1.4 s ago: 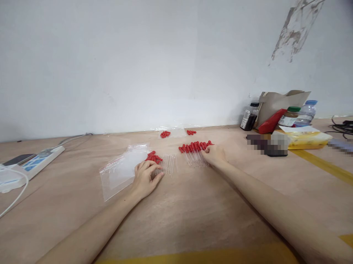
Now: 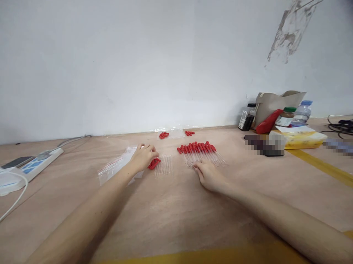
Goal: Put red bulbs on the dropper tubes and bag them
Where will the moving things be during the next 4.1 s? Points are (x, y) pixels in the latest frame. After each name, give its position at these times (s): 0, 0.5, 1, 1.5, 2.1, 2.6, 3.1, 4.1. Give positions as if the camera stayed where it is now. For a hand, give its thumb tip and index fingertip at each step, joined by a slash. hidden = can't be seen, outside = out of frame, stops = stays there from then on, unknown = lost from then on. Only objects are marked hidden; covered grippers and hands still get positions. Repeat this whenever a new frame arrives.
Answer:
red rubber bulb: hidden hidden (168, 177) (169, 175) (172, 183) (171, 184) (171, 176) hidden
clear dropper tube: (191, 166) (198, 167) (182, 168) (180, 175) (180, 179) (181, 183) (181, 177) hidden
left hand: (156, 155)/(158, 159) (158, 155)/(159, 157) (171, 181)/(171, 178) (173, 178)/(173, 176) (174, 183)/(175, 184) (175, 185)/(174, 187) (170, 178)/(171, 172) (162, 177)/(156, 169)
right hand: (197, 169)/(194, 170) (204, 170)/(200, 171) (187, 171)/(182, 170) (186, 177)/(182, 176) (185, 177)/(180, 178) (185, 182)/(184, 185) (184, 179)/(186, 181) (179, 161)/(183, 162)

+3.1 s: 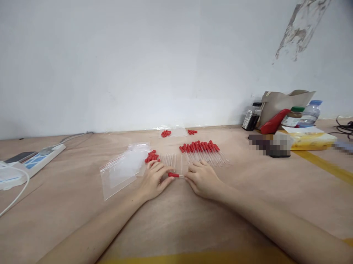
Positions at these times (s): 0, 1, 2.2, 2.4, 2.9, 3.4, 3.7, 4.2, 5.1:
red rubber bulb: hidden hidden (155, 161) (166, 167) (173, 176) (176, 182) (175, 182) (175, 182) hidden
clear dropper tube: hidden (181, 164) (189, 162) (188, 163) (185, 174) (185, 180) (185, 181) (184, 181) hidden
left hand: (173, 177)/(174, 171) (165, 175)/(158, 167) (160, 159)/(159, 159) (168, 168)/(167, 167) (176, 179)/(178, 174) (177, 185)/(180, 185) (179, 185)/(179, 186) (179, 183)/(179, 183) (161, 171)/(157, 156)
right hand: (187, 177)/(189, 180) (181, 160)/(186, 160) (194, 169)/(194, 172) (196, 170)/(189, 166) (192, 177)/(188, 177) (190, 179)/(186, 180) (191, 180)/(188, 182) (186, 180)/(184, 183) (190, 150)/(193, 156)

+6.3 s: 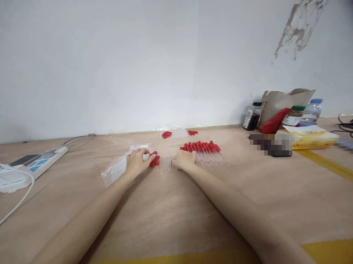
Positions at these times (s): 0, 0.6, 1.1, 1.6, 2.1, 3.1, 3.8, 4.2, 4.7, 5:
red rubber bulb: hidden hidden (175, 183) (173, 177) (176, 181) (175, 180) (212, 155) (206, 148) (207, 150) hidden
clear dropper tube: hidden (194, 154) (193, 165) (188, 175) (186, 179) (184, 180) hidden hidden hidden hidden
left hand: (154, 155)/(150, 155) (157, 153)/(153, 157) (179, 187)/(180, 178) (176, 179)/(178, 176) (178, 181)/(181, 181) (178, 182)/(181, 182) (155, 163)/(154, 157) (155, 164)/(154, 161) (156, 165)/(155, 164) (156, 166)/(156, 164)
right hand: (175, 159)/(178, 160) (198, 156)/(196, 156) (200, 168)/(197, 168) (194, 176)/(192, 177) (193, 178)/(188, 179) (188, 179)/(185, 182) (208, 154)/(208, 160) (202, 149)/(205, 154) (201, 153)/(204, 157) (202, 153)/(204, 159)

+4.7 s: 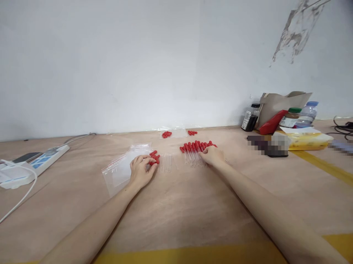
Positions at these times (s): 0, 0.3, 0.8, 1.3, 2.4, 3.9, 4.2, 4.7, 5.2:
red rubber bulb: hidden hidden hidden hidden hidden (175, 169) (177, 175) (176, 179) (176, 175)
clear dropper tube: hidden hidden hidden hidden (195, 164) (185, 172) (185, 174) (185, 178) (184, 175)
left hand: (155, 164)/(155, 162) (155, 164)/(156, 163) (155, 165)/(156, 163) (152, 163)/(150, 157) (155, 138)/(154, 140) (176, 171)/(179, 170) (178, 175)/(180, 176) (180, 178)/(181, 181) (178, 177)/(180, 177)
right hand: (200, 152)/(203, 157) (201, 153)/(203, 159) (199, 150)/(200, 153) (176, 159)/(176, 156) (201, 167)/(196, 167) (191, 174)/(186, 173) (190, 174)/(185, 174) (190, 176)/(189, 179) (188, 176)/(187, 177)

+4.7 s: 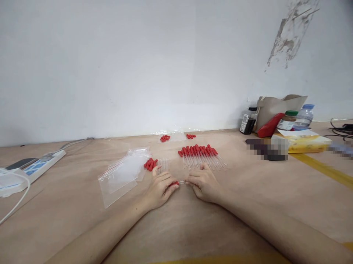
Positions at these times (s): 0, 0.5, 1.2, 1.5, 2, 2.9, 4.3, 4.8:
red rubber bulb: (175, 183) (175, 180) (187, 158) hidden hidden hidden hidden hidden
red rubber bulb: hidden hidden hidden hidden hidden (148, 154) (173, 178) (176, 184)
clear dropper tube: hidden hidden hidden hidden hidden (176, 156) (184, 178) (184, 182)
left hand: (178, 183)/(179, 186) (177, 182)/(178, 182) (148, 164)/(147, 161) (151, 166)/(150, 162) (148, 162)/(148, 159) (145, 156)/(145, 157) (175, 179)/(177, 180) (178, 184)/(179, 186)
right hand: (189, 180)/(187, 184) (187, 181)/(186, 182) (186, 160)/(188, 165) (178, 159)/(181, 163) (171, 163)/(175, 166) (177, 160)/(177, 161) (192, 180)/(185, 179) (195, 179)/(185, 180)

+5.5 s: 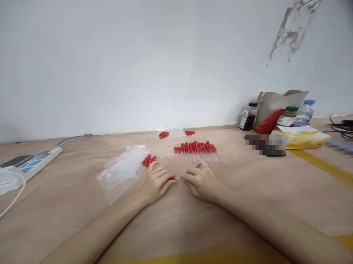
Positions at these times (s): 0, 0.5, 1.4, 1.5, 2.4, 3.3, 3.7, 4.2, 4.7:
red rubber bulb: (172, 178) (198, 158) hidden hidden hidden hidden hidden hidden hidden
red rubber bulb: hidden hidden hidden hidden (157, 160) (167, 172) (169, 172) (171, 179) (171, 184)
clear dropper tube: hidden hidden hidden hidden (189, 156) (183, 171) (180, 174) (181, 179) (182, 183)
left hand: (175, 181)/(175, 181) (142, 159)/(140, 156) (152, 164)/(151, 162) (154, 164)/(153, 163) (162, 161)/(161, 160) (171, 176)/(167, 173) (171, 175)/(172, 171) (173, 181)/(176, 181) (176, 185)/(177, 186)
right hand: (187, 180)/(182, 181) (192, 158)/(195, 165) (166, 162)/(170, 163) (166, 162)/(171, 162) (192, 162)/(194, 166) (191, 175)/(185, 173) (188, 178)/(183, 178) (189, 180)/(181, 180) (187, 182)/(186, 186)

